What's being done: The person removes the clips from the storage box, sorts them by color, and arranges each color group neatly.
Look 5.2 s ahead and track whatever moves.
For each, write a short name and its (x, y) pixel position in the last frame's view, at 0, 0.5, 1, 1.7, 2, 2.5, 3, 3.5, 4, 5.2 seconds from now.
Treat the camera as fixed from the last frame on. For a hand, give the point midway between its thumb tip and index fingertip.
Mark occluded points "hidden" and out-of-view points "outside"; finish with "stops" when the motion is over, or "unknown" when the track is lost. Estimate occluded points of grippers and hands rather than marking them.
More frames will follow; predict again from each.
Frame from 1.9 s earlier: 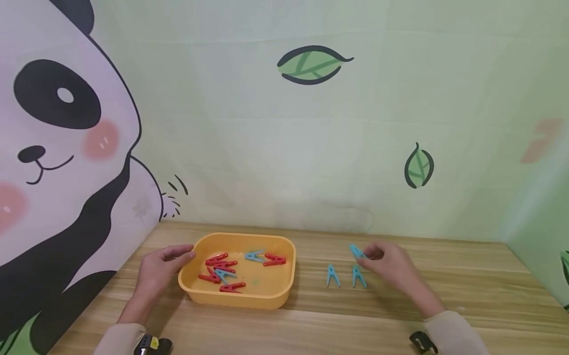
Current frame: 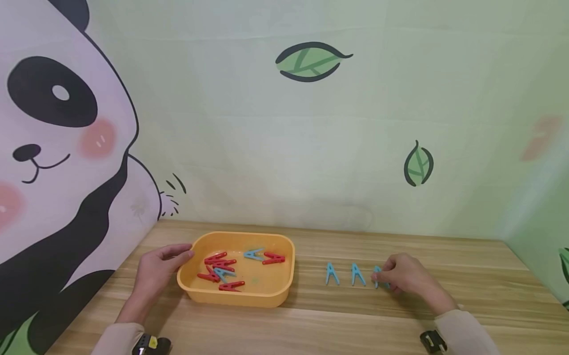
right hand: (368, 269) (368, 267) (368, 254) (335, 244) (309, 244) (272, 248) (247, 253) (234, 258) (225, 262) (229, 269)

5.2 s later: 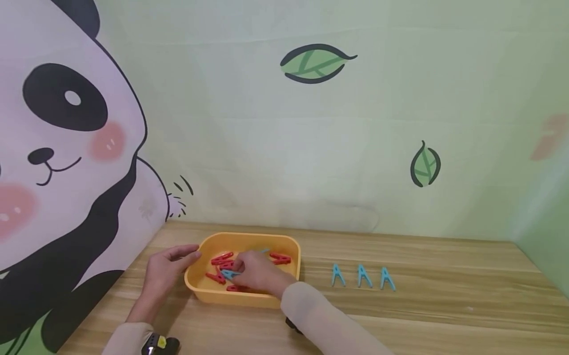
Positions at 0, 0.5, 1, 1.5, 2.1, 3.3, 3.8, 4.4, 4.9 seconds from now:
blue clip: (229, 274) (230, 277) (231, 271) (242, 261) (263, 260) (322, 259) (353, 256) (384, 257) (398, 264)
right hand: (235, 270) (236, 271) (236, 267) (247, 258) (268, 258) (318, 257) (347, 254) (376, 255) (391, 260)

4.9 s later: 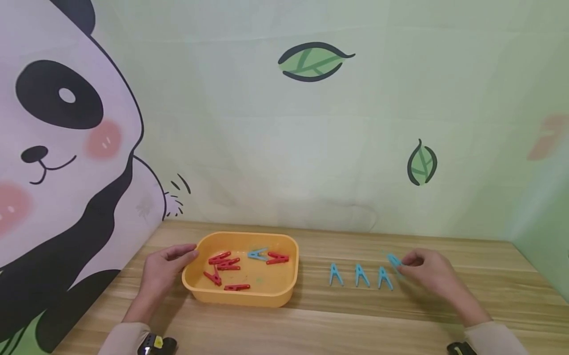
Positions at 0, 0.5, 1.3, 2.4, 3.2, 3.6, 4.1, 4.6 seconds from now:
blue clip: (396, 262) (400, 275) (403, 278) stops
right hand: (388, 258) (392, 268) (391, 270) (393, 257) (352, 239) (320, 237) (284, 240) (264, 241)

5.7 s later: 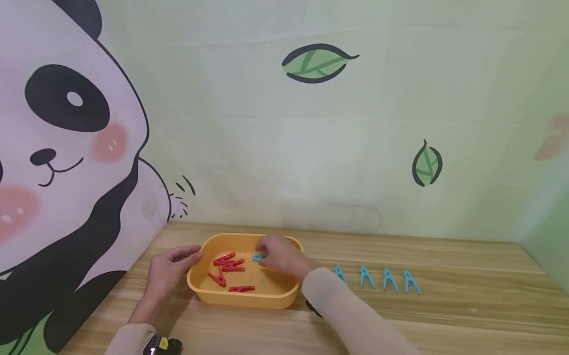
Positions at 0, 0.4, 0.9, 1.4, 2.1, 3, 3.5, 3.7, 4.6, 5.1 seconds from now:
blue clip: (259, 257) (260, 260) (258, 259) (253, 253) (266, 246) (318, 254) (346, 256) (356, 257) (410, 258) (425, 268)
right hand: (256, 251) (258, 255) (257, 253) (253, 249) (265, 244) (313, 249) (339, 253) (347, 253) (397, 254) (413, 261)

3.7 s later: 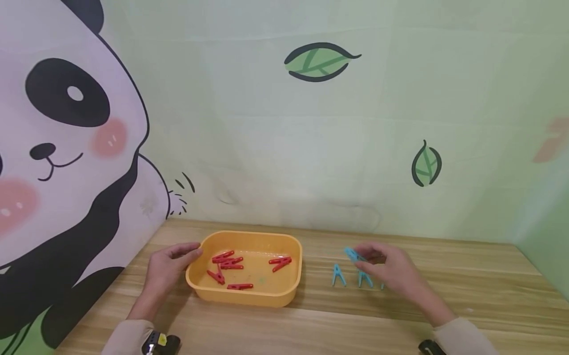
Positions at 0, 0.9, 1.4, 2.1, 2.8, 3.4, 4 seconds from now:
blue clip: (355, 255) (408, 257) (423, 267) (427, 281) (430, 283) stops
right hand: (346, 252) (395, 253) (411, 260) (412, 270) (412, 268) (392, 246) (339, 238)

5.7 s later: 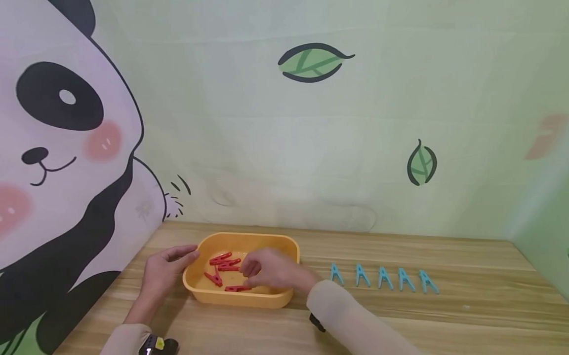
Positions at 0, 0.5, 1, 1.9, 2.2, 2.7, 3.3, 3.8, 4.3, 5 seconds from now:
red clip: (236, 288) (235, 288) (236, 288) (239, 285) (240, 284) (243, 269) (268, 262) (299, 266) (328, 285) (339, 297)
right hand: (244, 272) (243, 278) (245, 276) (243, 277) (243, 277) (247, 266) (269, 258) (298, 263) (323, 281) (335, 293)

